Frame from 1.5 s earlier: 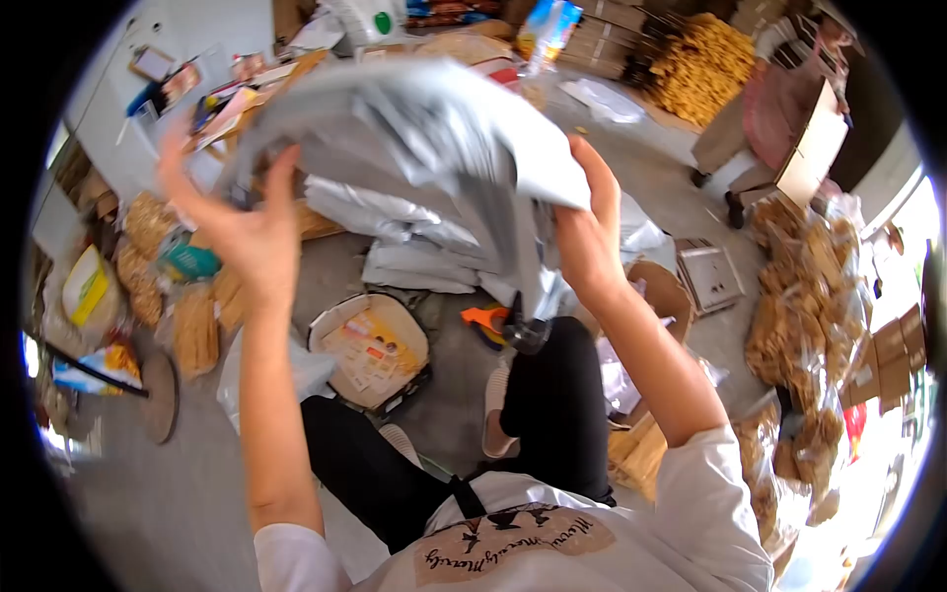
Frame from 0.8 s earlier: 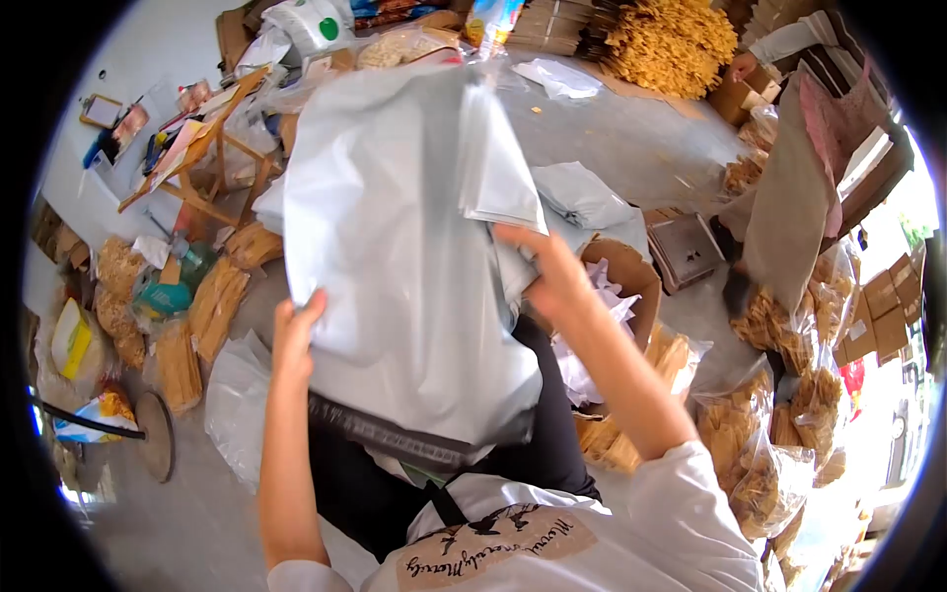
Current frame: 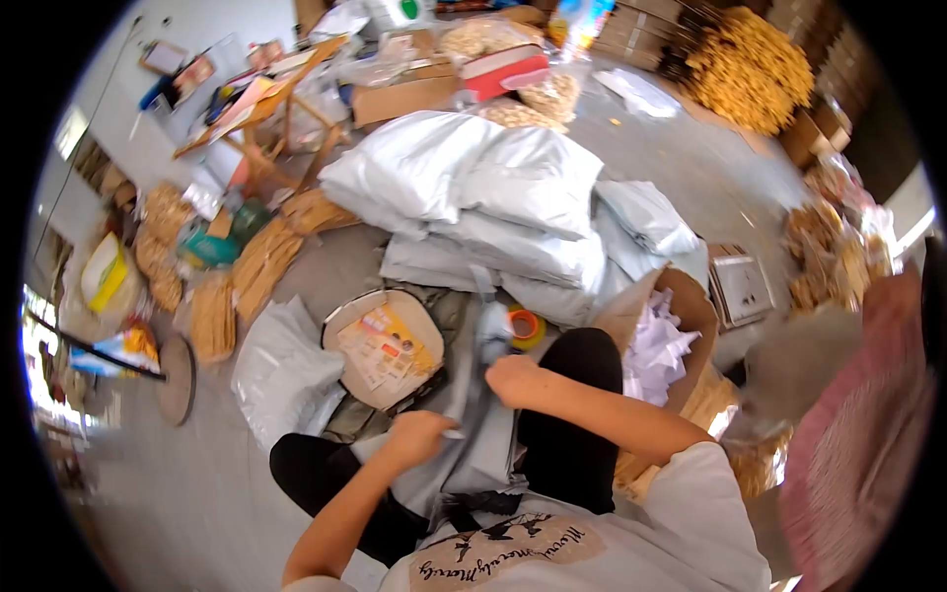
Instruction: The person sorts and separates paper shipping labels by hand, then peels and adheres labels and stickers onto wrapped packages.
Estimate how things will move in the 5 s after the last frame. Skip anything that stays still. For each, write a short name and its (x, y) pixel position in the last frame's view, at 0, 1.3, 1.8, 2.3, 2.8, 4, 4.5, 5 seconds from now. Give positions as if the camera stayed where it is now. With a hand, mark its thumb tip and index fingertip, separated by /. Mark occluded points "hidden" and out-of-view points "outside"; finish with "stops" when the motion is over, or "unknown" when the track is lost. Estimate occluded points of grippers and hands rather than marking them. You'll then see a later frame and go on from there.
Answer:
large empty grey mailer bag: (473, 429) (480, 410) (502, 394) (502, 388) (491, 394) (452, 426) (440, 426) (446, 416)
plump silver-grey package: (414, 160) (414, 160) (383, 133) (406, 157) (414, 157) stops
flat grey wrapped package: (284, 370) (284, 370) (284, 370) (284, 370) (284, 370) (269, 409) (249, 401) (260, 379)
left hand: (440, 435)/(454, 427) (455, 423)/(458, 423) (458, 419)/(464, 419) (464, 424)/(468, 422) (438, 410)/(441, 402) (248, 459)/(227, 433) (267, 462)/(269, 447) (280, 434)/(285, 449)
right hand: (509, 396)/(503, 390) (406, 215)/(408, 162) (422, 143)/(414, 126) (419, 219)/(410, 178) (419, 238)/(397, 190) (444, 376)/(446, 375) (422, 363)/(426, 363) (393, 394)/(390, 376)

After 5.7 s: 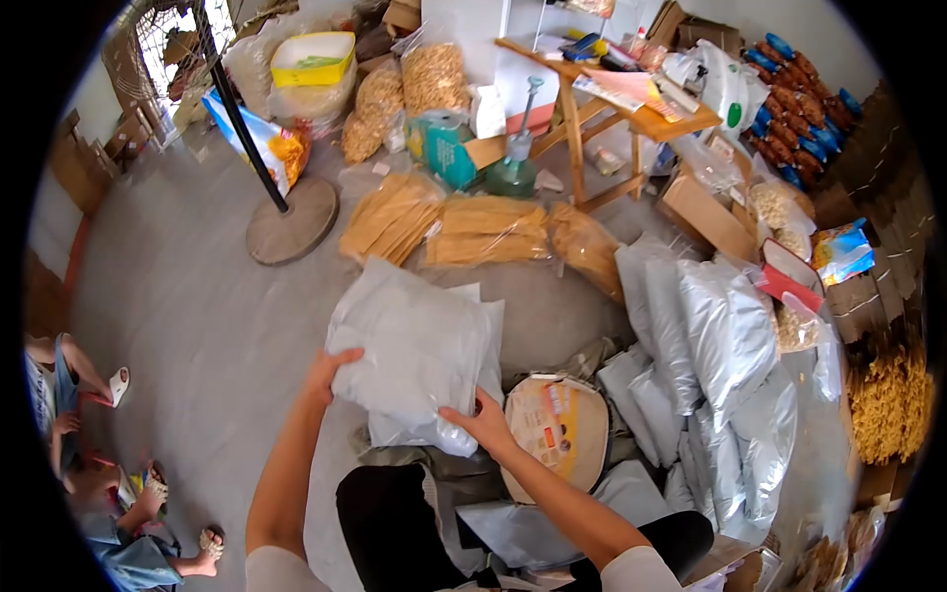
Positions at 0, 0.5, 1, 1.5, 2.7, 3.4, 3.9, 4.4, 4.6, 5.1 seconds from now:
large empty grey mailer bag: (540, 530) (540, 530) (540, 530) (540, 530) (540, 530) (540, 530) (540, 530) (551, 525) (550, 518) (555, 512)
flat grey wrapped package: (407, 343) (364, 339) (315, 322) stops
flat grey wrapped package: (422, 429) (422, 429) (421, 353) (417, 355) (402, 346) (394, 345) stops
flat grey wrapped package: hidden (483, 328) (483, 328) (483, 328) (475, 351) (493, 347) stops
left hand: (361, 354)/(356, 342) (311, 357)/(293, 364) (278, 359)/(264, 344) (377, 394)/(386, 408) (345, 369)/(345, 375) (351, 418)/(329, 412) (350, 426)/(364, 414) (359, 477)/(374, 478) (349, 483)/(367, 480) (338, 477)/(356, 477)
right hand: (443, 412)/(459, 385) (455, 417)/(492, 390) (459, 412)/(481, 392) (441, 391)/(443, 382) (502, 363)/(508, 354) (533, 387)/(539, 379) (523, 557)/(532, 499) (582, 523)/(587, 501) (592, 511)/(591, 507) (646, 519)/(634, 484)

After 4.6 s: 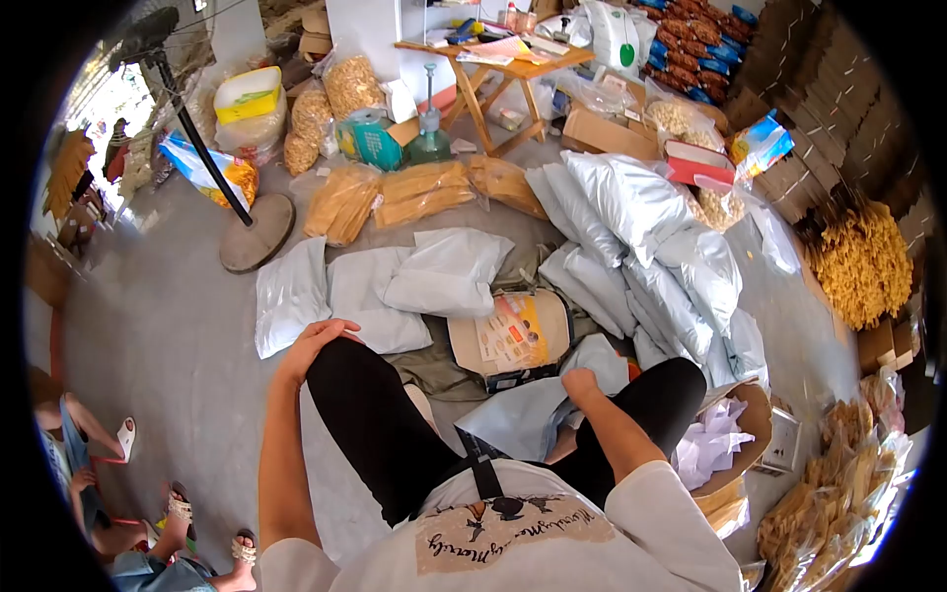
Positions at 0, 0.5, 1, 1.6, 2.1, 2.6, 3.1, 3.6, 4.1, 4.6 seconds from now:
large empty grey mailer bag: (540, 407) (538, 390) (538, 378) (538, 378) hidden hidden hidden hidden hidden hidden
folded strip of shipping labels: hidden (482, 57) (482, 57) (482, 57) (478, 57) (457, 76) (458, 179) (457, 182) stops
left hand: (342, 323)/(357, 331) (334, 328)/(348, 335) (388, 331)/(392, 331) (425, 253)/(427, 249) (428, 224)/(427, 223) (454, 115)/(450, 116) (436, 154)/(456, 153) (434, 156)/(457, 159) (432, 163)/(456, 163) (431, 165)/(454, 170)
right hand: (572, 381)/(571, 380) (616, 359)/(593, 334) (557, 227)/(543, 214) (491, 79)/(486, 72) (488, 66)/(496, 60) (480, 85)/(479, 82) (485, 182)/(484, 182) (474, 194)/(476, 189) (472, 191)/(474, 184) (474, 201)/(475, 198)

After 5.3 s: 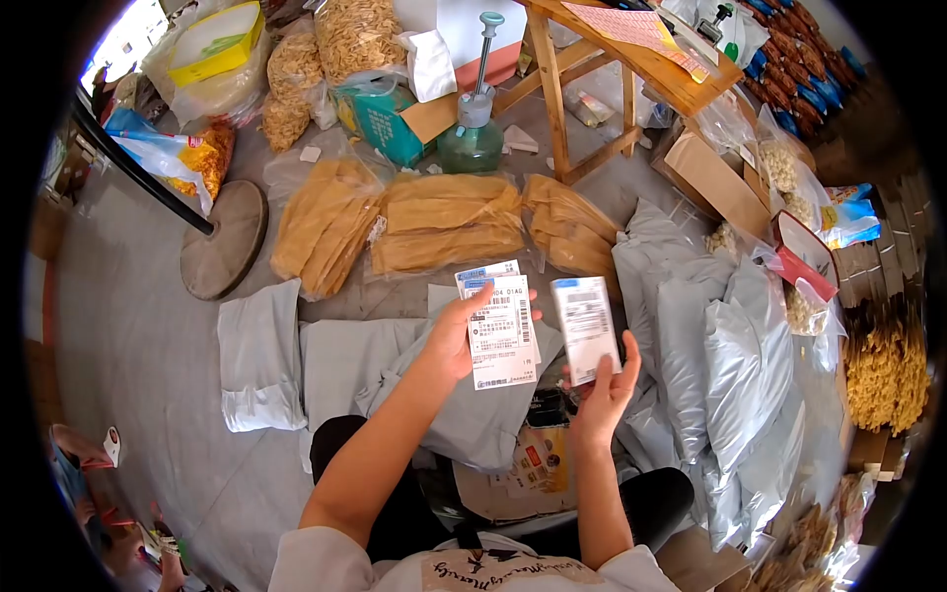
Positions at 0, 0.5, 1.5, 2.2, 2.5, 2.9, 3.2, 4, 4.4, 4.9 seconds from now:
folded strip of shipping labels: (586, 329) (540, 300) (466, 295) (475, 321) (489, 338) (521, 338) (526, 347) (497, 306) (502, 293) (535, 340)
single white shipping label: (502, 330) (511, 338) (650, 55) stops
left hand: (489, 281)/(523, 284) (503, 304)/(520, 304) (458, 292)/(466, 272) (465, 286)/(482, 279) (475, 301)/(499, 300) (493, 357)/(493, 299) (510, 335)/(528, 331) (488, 299)/(495, 294) (494, 289)/(497, 288) (516, 340)/(528, 339)
right hand: (611, 355)/(617, 335) (561, 350)/(550, 338) (639, 79)/(633, 87) (506, 313)/(505, 323) (519, 338)/(522, 352) (556, 326)/(550, 339) (562, 323)/(562, 333) (653, 537)/(645, 538) (663, 509)/(653, 510) (669, 489)/(657, 489)

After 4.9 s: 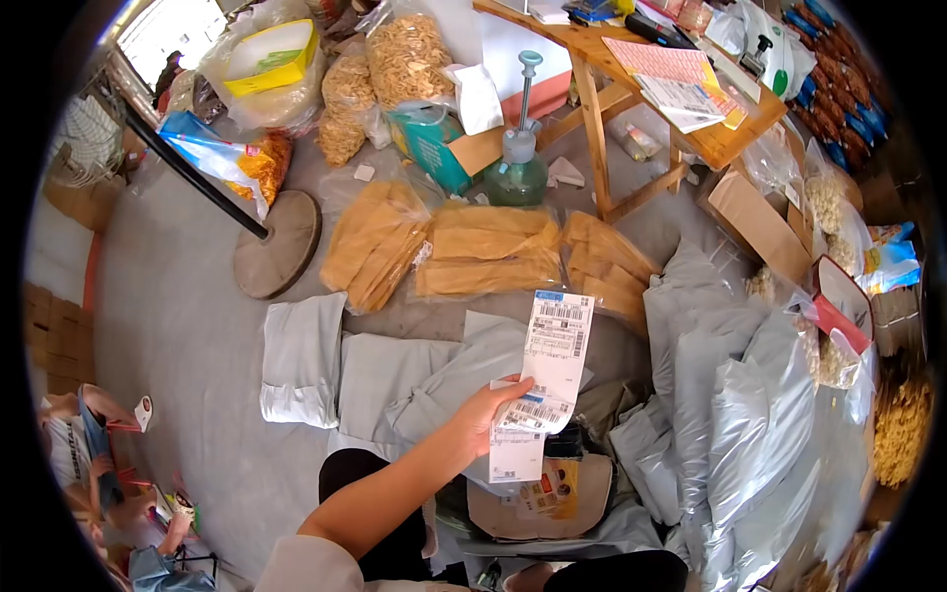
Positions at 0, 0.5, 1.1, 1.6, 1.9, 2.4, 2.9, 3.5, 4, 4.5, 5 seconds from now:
folded strip of shipping labels: (543, 385) (488, 424) (459, 558) (427, 575) (432, 568) (408, 565) (410, 548) (433, 569) (448, 577) (435, 578) (374, 520)
left hand: (528, 382)/(541, 381) (473, 427)/(484, 416) (443, 556)/(468, 550) (403, 551)/(434, 557) (405, 543)/(432, 550) (377, 541)/(403, 547) (383, 530)/(410, 531) (409, 550)/(436, 551) (430, 557)/(452, 559) (427, 566)/(440, 563) (336, 481)/(361, 483)
right hand: (668, 533)/(656, 531) (679, 546)/(665, 538) (689, 544)/(667, 535) (695, 575)/(677, 562) (688, 590)/(672, 573) (667, 557)/(643, 544) (667, 546)/(654, 527) outside (461, 570)/(467, 563) (448, 569)/(448, 563) (449, 515)/(450, 499)

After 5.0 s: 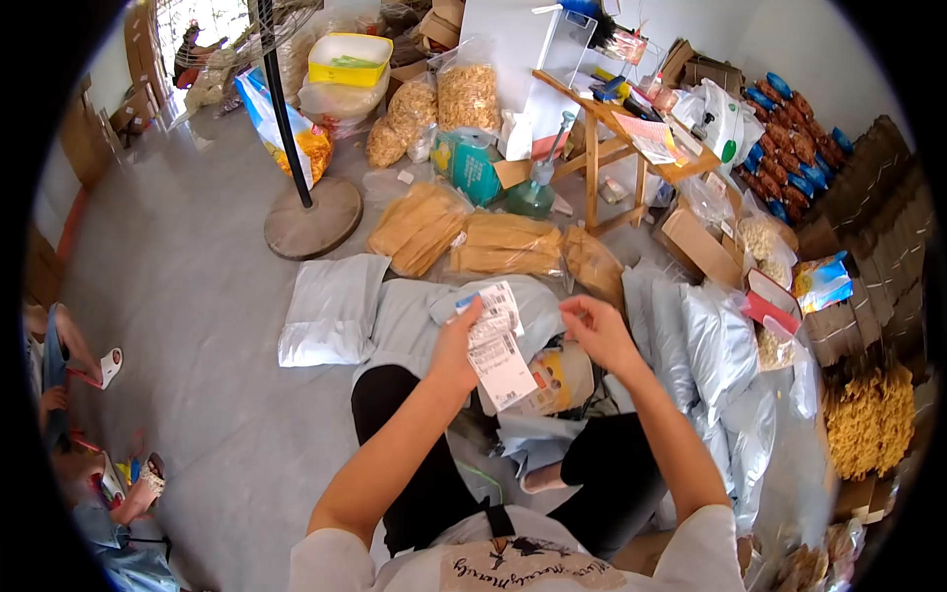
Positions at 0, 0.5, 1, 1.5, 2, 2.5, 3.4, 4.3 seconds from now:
folded strip of shipping labels: (497, 345) (472, 296) (428, 287) (448, 277) (492, 310) (513, 325) (513, 318) (505, 318)
small white pouch: (515, 136) (515, 136) (510, 133) (518, 153) (553, 267) (587, 316) (581, 323) (584, 326)
left hand: (479, 303)/(496, 307) (454, 267)/(470, 273) (407, 271)/(422, 277) (428, 259)/(443, 267) (477, 279)/(492, 295) (500, 290)/(513, 303) (500, 288)/(512, 302) (490, 289)/(502, 303)
right hand: (566, 316)/(562, 310) (544, 165)/(539, 155) (517, 127)/(514, 108) (532, 156)/(534, 157) (573, 258)/(573, 255) (592, 328)/(591, 324) (592, 323)/(585, 319) (582, 325)/(582, 325)

